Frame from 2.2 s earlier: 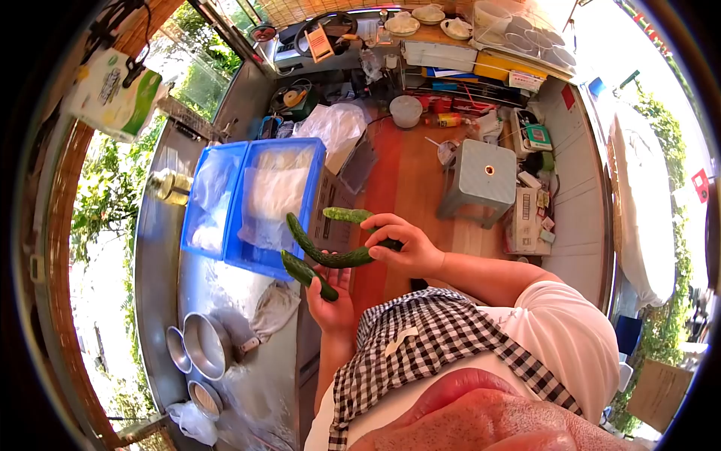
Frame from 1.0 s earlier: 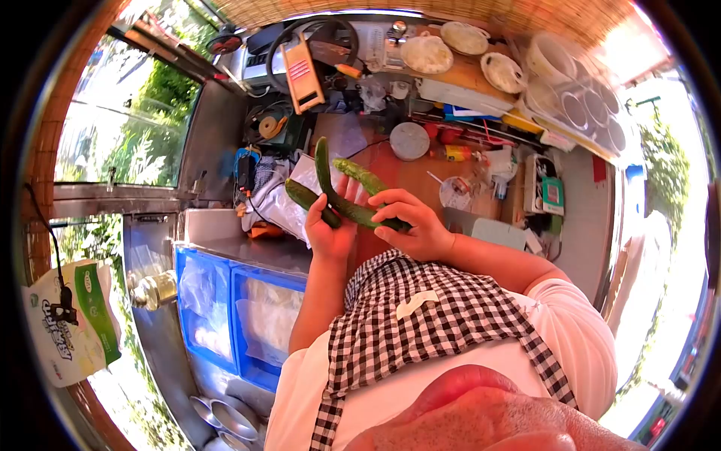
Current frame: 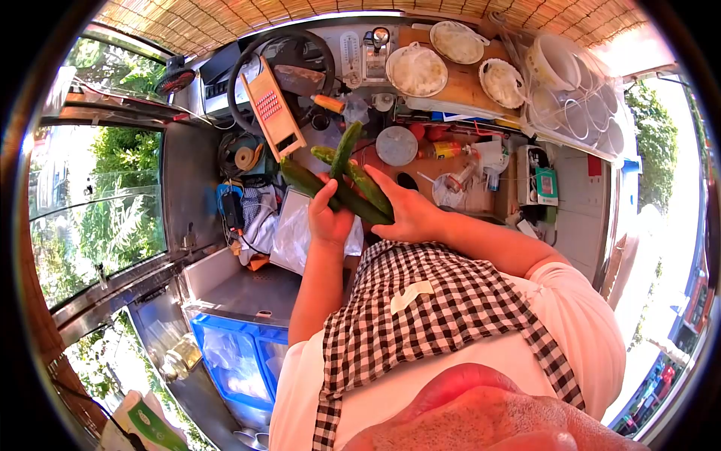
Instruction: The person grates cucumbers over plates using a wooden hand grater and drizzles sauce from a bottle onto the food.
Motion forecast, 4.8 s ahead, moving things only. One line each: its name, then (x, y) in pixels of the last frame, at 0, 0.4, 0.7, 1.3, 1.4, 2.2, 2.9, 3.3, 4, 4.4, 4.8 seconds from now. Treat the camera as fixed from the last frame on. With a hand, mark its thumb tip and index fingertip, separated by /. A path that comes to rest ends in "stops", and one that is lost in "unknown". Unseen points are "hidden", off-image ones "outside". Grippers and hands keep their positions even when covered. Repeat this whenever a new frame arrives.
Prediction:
short cut cucumber: (308, 183) (328, 113) (355, 81) (375, 70) (383, 69) (378, 65) (444, 66) (452, 49) (460, 43) (458, 39) (448, 43)
pair of long green cucumbers: (354, 180) (367, 118) (388, 96) (466, 64) (472, 55) (463, 36) (469, 42) stops
left hand: (333, 186)/(334, 169) (356, 116)/(351, 106) (381, 86)/(377, 85) (399, 80)/(392, 79) (405, 81)/(398, 80) (396, 74)/(388, 78) (396, 72)/(389, 68) (420, 56)/(415, 51) (432, 73)/(426, 69) (435, 60)/(430, 55) (429, 52)/(420, 43)
right hand: (377, 230)/(370, 165) (390, 146)/(378, 99) (411, 113)/(401, 83) (469, 66)/(478, 53) (475, 58)/(486, 45) (466, 48)/(472, 42) (436, 73)/(440, 77) (440, 56)/(447, 58) (450, 51)/(453, 53) (447, 46)/(453, 49) (435, 49)/(438, 50)

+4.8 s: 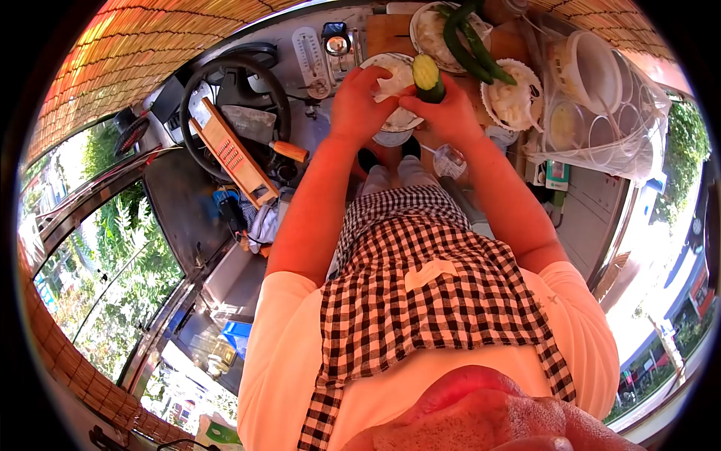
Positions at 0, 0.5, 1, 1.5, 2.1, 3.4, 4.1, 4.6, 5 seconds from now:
short cut cucumber: (428, 79) (487, 83) (469, 86) (478, 82) (448, 98) (469, 68) (462, 72) (457, 80) (469, 99)
left hand: (398, 96)/(385, 80) (339, 79)/(332, 77) (354, 102)/(351, 103) (353, 99)/(348, 100) (355, 127)/(338, 127) (356, 72)/(350, 66) (374, 47)/(370, 46) (380, 39)/(375, 43) (357, 78)/(350, 72)
right hand: (405, 100)/(413, 86) (458, 94)/(467, 94) (443, 100)/(446, 100) (448, 89)/(461, 87) (443, 111)/(452, 97) (443, 69)/(451, 73) (443, 76)/(462, 75) (446, 85)/(465, 74) (448, 100)/(459, 101)

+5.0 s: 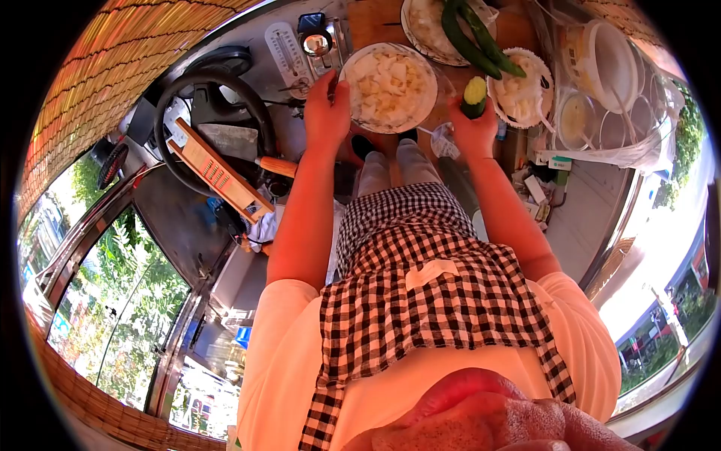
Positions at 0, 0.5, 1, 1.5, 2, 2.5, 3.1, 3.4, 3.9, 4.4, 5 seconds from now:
short cut cucumber: (474, 97) (474, 77) (466, 81) (468, 97) (420, 106) (407, 116) (375, 136) (409, 127) (440, 112) (407, 135) (369, 89)
wooden hand grater: (217, 173) (217, 173) (217, 173) (217, 173) (218, 173) (204, 189) (277, 130) (369, 103) (390, 92) (390, 75) (373, 79)
clear plastic bag lining a bowl of food: (390, 88) (385, 93) (384, 95) (366, 104) (328, 135) stops
left hand: (344, 82)/(336, 74) (338, 95)/(340, 95) (333, 100)/(344, 98) (333, 116)/(336, 110) (233, 209)/(216, 218) (224, 234)/(230, 232) (292, 232)/(288, 219) (351, 203)/(350, 186) (389, 168)/(394, 145) (389, 148)/(390, 136) (380, 145)/(379, 138)
right hand: (451, 100)/(463, 98) (445, 84)/(455, 85) (448, 85)/(467, 81) (436, 102)/(448, 102) (391, 123)/(406, 118) (379, 138)/(398, 127) (363, 167)/(370, 140) (394, 158)/(408, 129) (427, 137)/(446, 110) (422, 160)/(421, 118) (381, 110)/(378, 77)

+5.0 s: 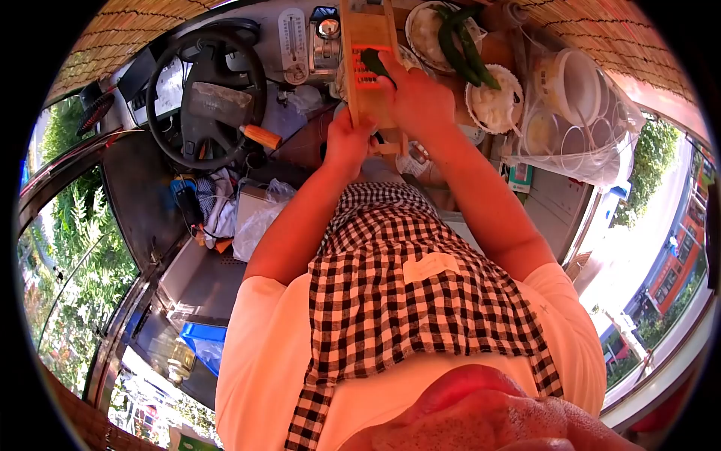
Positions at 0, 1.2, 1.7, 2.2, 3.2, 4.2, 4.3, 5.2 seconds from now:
short cut cucumber: (377, 65) (385, 98) (394, 44) (386, 99) (384, 86) (395, 67) (389, 88) (385, 79)
wooden hand grater: (373, 68) (388, 76) (395, 89) (384, 73) (386, 74) (391, 81) (393, 72) (386, 77)
left hand: (373, 117)/(372, 113) (380, 125)/(380, 120) (383, 134)/(385, 129) (376, 122)/(377, 116) (378, 127)/(378, 123) (382, 129)/(383, 124) (382, 121)/(383, 118) (378, 130)/(378, 126)
right hand: (384, 83)/(386, 58) (388, 114)/(392, 91) (393, 63)/(398, 39) (387, 100)/(393, 76) (384, 97)/(394, 78) (387, 71)/(411, 66) (385, 84)/(407, 75) (383, 89)/(404, 75)

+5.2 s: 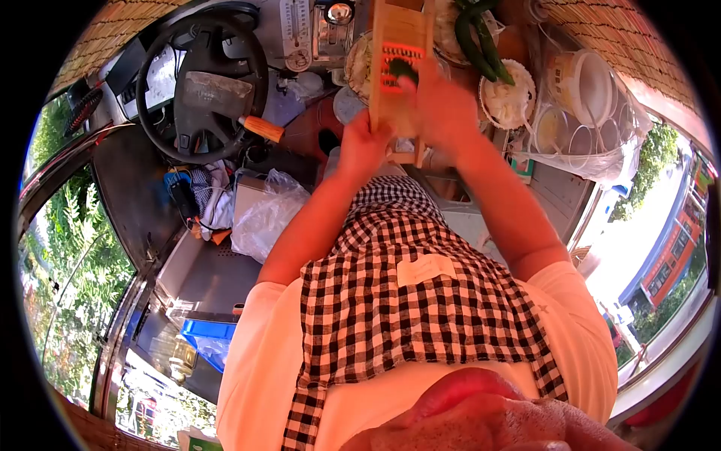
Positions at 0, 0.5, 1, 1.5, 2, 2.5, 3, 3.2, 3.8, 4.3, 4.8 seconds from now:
short cut cucumber: (403, 72) (407, 46) (405, 80) (404, 62) (407, 68) (413, 74) (419, 38) (404, 72) (418, 50) (416, 69) (430, 46)
wooden hand grater: (400, 68) (401, 71) (392, 59) (398, 64) (406, 68) (394, 65) (413, 81) (402, 66) (404, 73) (402, 65) (408, 72)
right hand: (402, 82)/(423, 69) (405, 61)/(423, 51) (409, 93)/(425, 81) (405, 69)/(425, 60) (404, 78)/(424, 69) (416, 84)/(429, 72) (417, 50)/(431, 44) (405, 77)/(418, 71) (416, 58)/(429, 51) (412, 76)/(425, 67) (427, 51)/(435, 50)

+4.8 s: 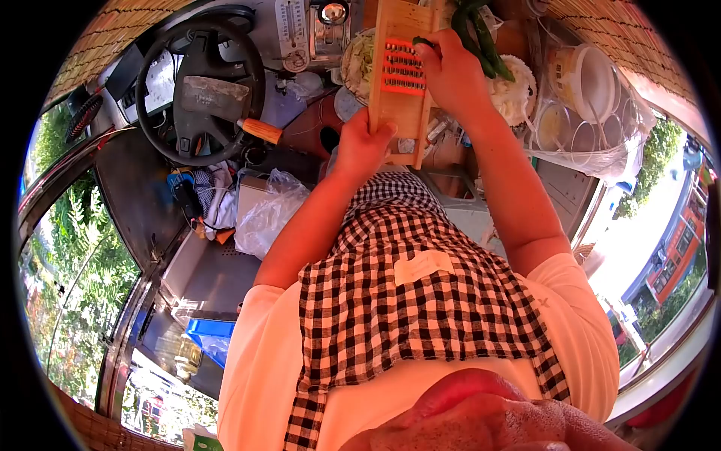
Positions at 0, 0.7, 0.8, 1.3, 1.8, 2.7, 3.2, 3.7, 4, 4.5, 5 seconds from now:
short cut cucumber: (424, 43) (456, 70) (458, 74) (462, 109) (506, 217) hidden hidden hidden hidden hidden hidden
wooden hand grater: (403, 70) (322, 49) (308, 51) (298, 60) (452, 119) (524, 199) (536, 213) (547, 205) (535, 190) (480, 142) (386, 104)
left hand: (392, 124)/(390, 120) (325, 116)/(323, 104) (312, 121)/(308, 109) (295, 135)/(293, 125) (400, 171)/(403, 161) (475, 217)/(479, 209) (491, 233)/(494, 224) (501, 221)/(505, 212) (488, 213)/(491, 202) (443, 186)/(442, 172) (370, 158)/(369, 149)
right hand: (421, 48)/(430, 47) (471, 70)/(461, 70) (471, 75)/(461, 75) (475, 110)/(464, 114) (514, 222)/(508, 209) (469, 318)/(469, 312) (451, 294)/(447, 291) (440, 293)/(436, 290) (447, 293)/(443, 291) (472, 268)/(470, 265) (483, 246)/(480, 243)

